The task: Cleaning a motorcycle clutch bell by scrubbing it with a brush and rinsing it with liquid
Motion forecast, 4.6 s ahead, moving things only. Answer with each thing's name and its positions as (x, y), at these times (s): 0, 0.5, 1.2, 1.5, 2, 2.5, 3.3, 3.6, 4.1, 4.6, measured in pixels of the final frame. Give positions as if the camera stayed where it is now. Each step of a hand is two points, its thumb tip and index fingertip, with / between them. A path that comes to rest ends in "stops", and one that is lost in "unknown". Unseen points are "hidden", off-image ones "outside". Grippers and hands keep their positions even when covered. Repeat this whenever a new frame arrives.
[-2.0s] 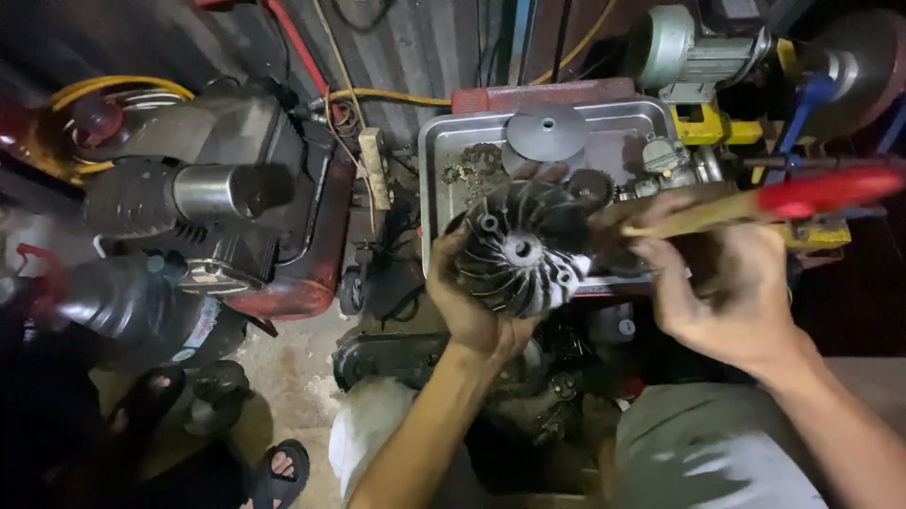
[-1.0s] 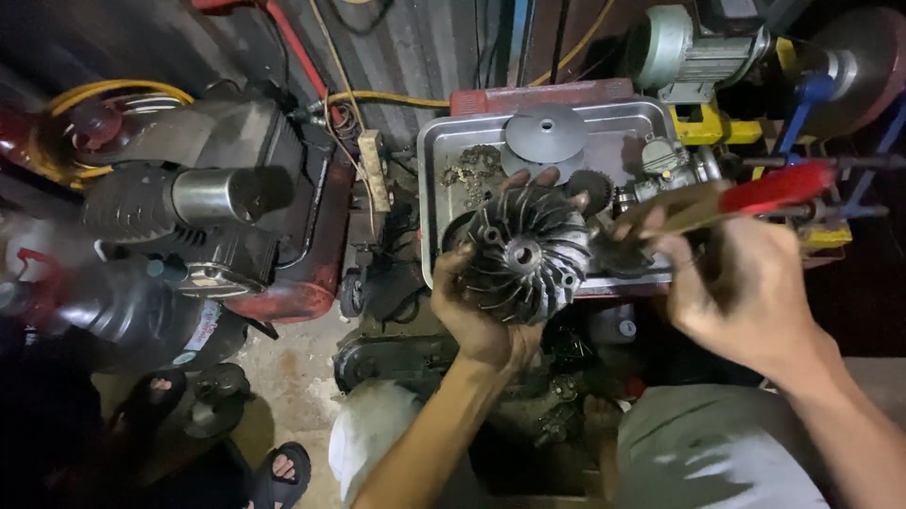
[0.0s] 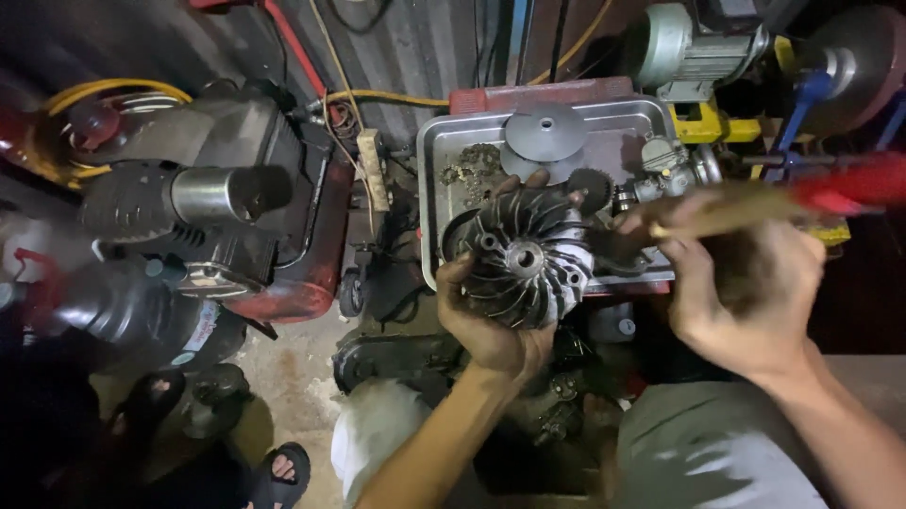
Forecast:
round finned metal pulley plate: (527, 259) (525, 257) (529, 255) (560, 271) (557, 266) (560, 270) (561, 270) (561, 268) (553, 265) (567, 281)
wooden paintbrush with red-tipped handle: (736, 212) (738, 226) (694, 268) (755, 238) (720, 267) (664, 276) (693, 269) (697, 224) (659, 267) (683, 236)
left hand: (468, 257)/(516, 178) (466, 257)/(514, 177) (470, 236)/(532, 181) (505, 234)/(576, 197) (498, 226)/(567, 209) (505, 226)/(585, 198) (508, 232)/(568, 214) (506, 234)/(552, 231) (498, 227)/(560, 209) (493, 240)/(536, 229)
right hand: (674, 235)/(674, 218) (674, 239)/(677, 225) (638, 291)/(624, 292) (698, 232)/(720, 216) (642, 268)/(628, 275) (619, 288)/(601, 288) (631, 276)/(617, 275) (655, 254)/(641, 254) (626, 277)/(612, 286) (617, 267)/(620, 236)

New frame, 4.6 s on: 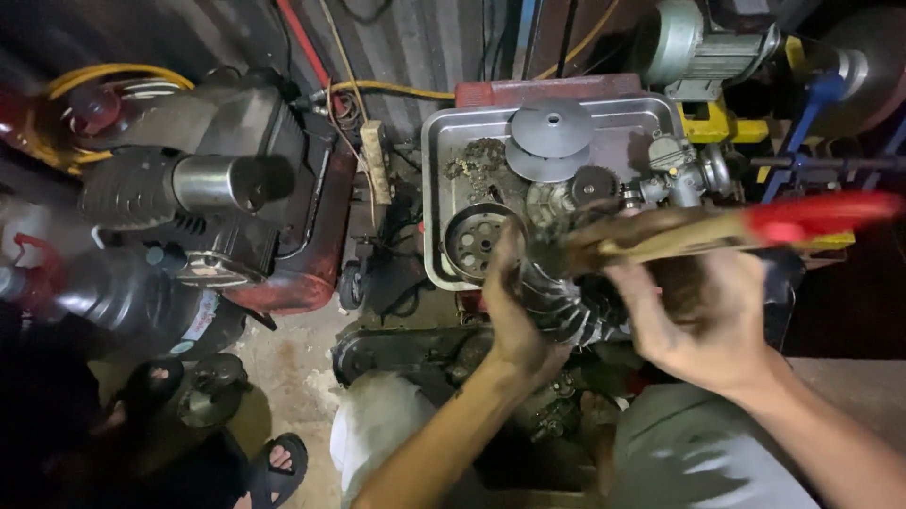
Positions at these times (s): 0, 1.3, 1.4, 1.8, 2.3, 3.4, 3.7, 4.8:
round finned metal pulley plate: (573, 280) (576, 273) (581, 275) (571, 270) (559, 262) (542, 249) (538, 257) (578, 253)
wooden paintbrush with red-tipped handle: (694, 236) (644, 241) (665, 224) (707, 226) (691, 262) (747, 163) (704, 140) (653, 172)
left hand: (500, 238)/(543, 227) (496, 215)/(580, 205) (492, 226)/(535, 203) (482, 215)/(567, 197) (472, 205)/(578, 188) (502, 235)/(522, 193) (497, 259)/(501, 194) (522, 239)/(564, 227)
right hand: (625, 267)/(629, 235) (629, 269)/(604, 259) (643, 260)/(626, 252) (661, 253)/(645, 249) (631, 275)/(609, 273) (695, 183)/(711, 161) (664, 185)/(658, 168) (629, 210)/(621, 187)

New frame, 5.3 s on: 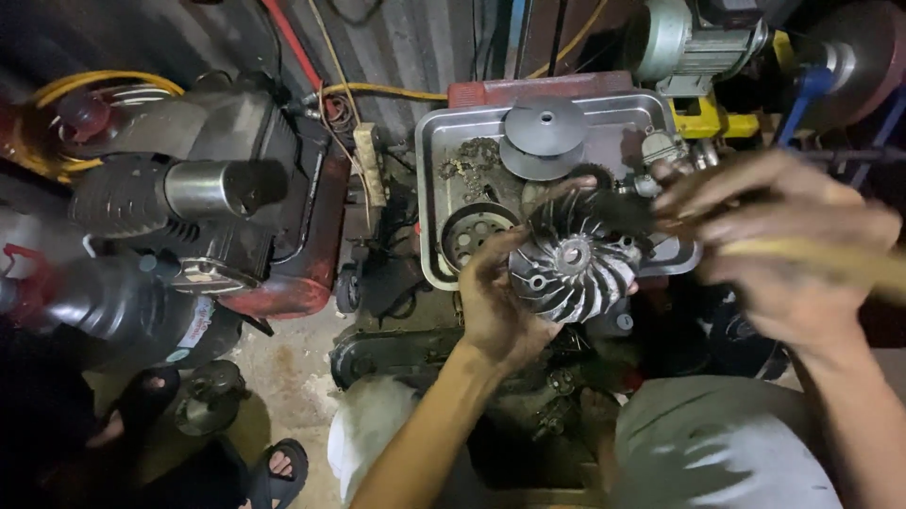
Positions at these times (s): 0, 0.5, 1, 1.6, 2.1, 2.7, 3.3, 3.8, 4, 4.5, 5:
round finned metal pulley plate: (573, 256) (570, 265) (568, 268) (572, 269) (573, 272) (578, 276) (584, 277) (580, 280) (587, 286) (589, 287) (575, 278)
wooden paintbrush with red-tipped handle: (786, 252) (660, 328) (705, 296) (725, 280) (681, 319) (714, 271) (782, 234) (700, 264) (729, 270) (733, 285) (754, 278)
left hand: (523, 232)/(584, 194) (524, 238)/(570, 237) (525, 240)/(582, 233) (532, 245)/(575, 239) (537, 242)/(575, 249) (541, 242)/(597, 224) (538, 238)/(596, 231) (536, 224)/(599, 216) (540, 235)/(587, 222) (539, 223)/(590, 239) (526, 223)/(591, 223)
right hand: (728, 260)/(718, 244) (607, 299)/(593, 294) (626, 292)/(610, 303) (642, 289)/(633, 291) (631, 315)/(613, 314) (637, 290)/(632, 295) (732, 249)/(723, 254) (640, 297)/(626, 295) (649, 275)/(651, 261) (644, 296)/(641, 283) (685, 290)/(678, 279)

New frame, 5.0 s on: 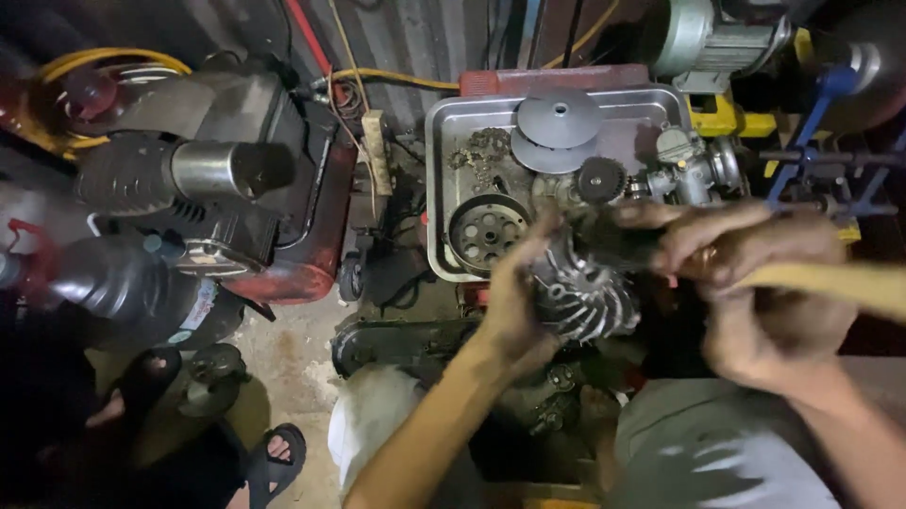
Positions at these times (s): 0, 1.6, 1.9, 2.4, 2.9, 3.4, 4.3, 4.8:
round finned metal pulley plate: (586, 273) (569, 250) (552, 243) (563, 247) (540, 238) (542, 237) (555, 243) (569, 252)
wooden paintbrush with red-tipped handle: (779, 276) (702, 247) (660, 306) (703, 271) (716, 232) (762, 208) (813, 189) (773, 248)
left hand: (538, 215)/(603, 217) (496, 215)/(563, 199) (481, 210)/(548, 194) (491, 212)/(566, 196) (465, 206)/(540, 169) (465, 207)/(541, 168) (480, 213)/(570, 165) (509, 232)/(554, 199)
right hand: (705, 286)/(697, 275) (652, 273)/(643, 256) (620, 300)/(603, 291) (632, 287)/(611, 285) (650, 258)/(634, 262) (691, 222)/(684, 221) (771, 193)/(824, 161) (717, 254)/(697, 270)

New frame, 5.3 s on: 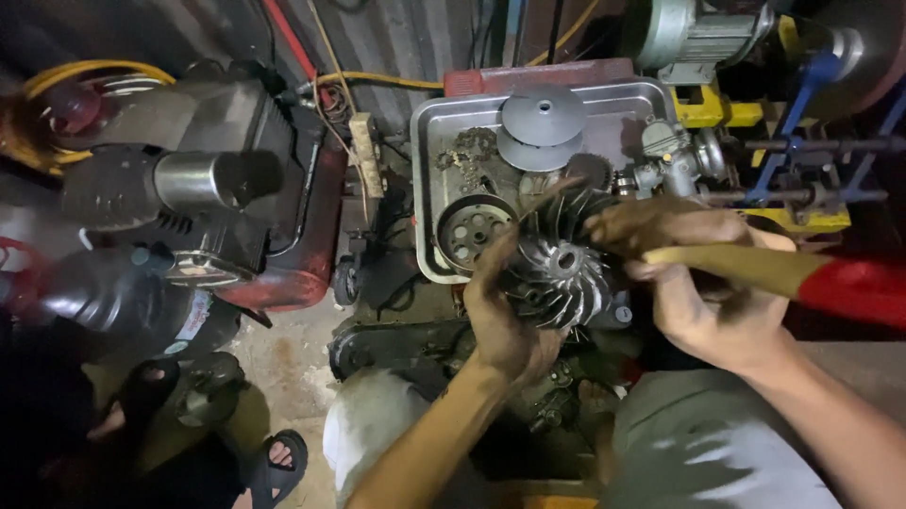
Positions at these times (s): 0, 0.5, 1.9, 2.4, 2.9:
round finned metal pulley plate: (565, 259) (564, 257) (573, 265) (578, 266) (583, 268)
wooden paintbrush with red-tipped handle: (729, 263) (704, 283) (718, 288) (755, 247) (772, 211)
left hand: (505, 235)/(558, 203) (496, 233)/(554, 206) (514, 228)/(582, 198) (519, 235)/(581, 200) (523, 234)/(603, 193)
right hand: (662, 263)/(642, 265) (639, 261)/(628, 250) (650, 274)/(623, 287) (694, 216)/(656, 209) (706, 212)/(690, 221)

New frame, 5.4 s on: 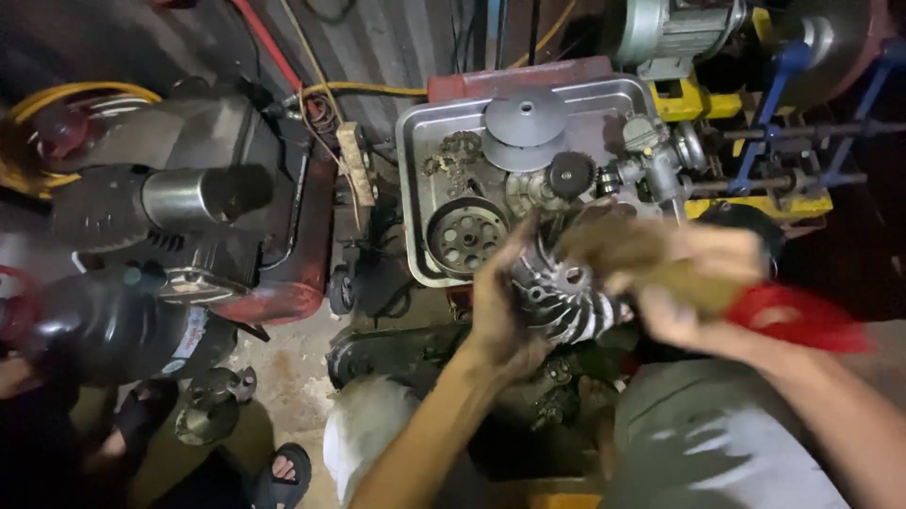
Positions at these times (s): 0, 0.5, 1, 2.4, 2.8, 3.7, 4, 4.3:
round finned metal pulley plate: (573, 276) (572, 282) (571, 281) (557, 260) (546, 258) (537, 250) (532, 250) (544, 258)
wooden paintbrush with red-tipped handle: (694, 286) (675, 300) (654, 288) (648, 236) (663, 225) (625, 272) (615, 296) (707, 177)
left hand: (531, 234)/(572, 211) (524, 229)/(562, 219) (523, 231)/(545, 203) (483, 209)/(569, 207) (464, 206)/(556, 197) (457, 215)/(531, 200) (452, 216)/(512, 200) (480, 227)/(539, 198)
right hand: (624, 271)/(605, 277) (638, 301)/(599, 290) (613, 300)/(610, 318) (586, 284)/(595, 262) (598, 263)/(596, 247) (596, 293)/(578, 293) (594, 311)/(565, 299) (647, 215)/(647, 194)

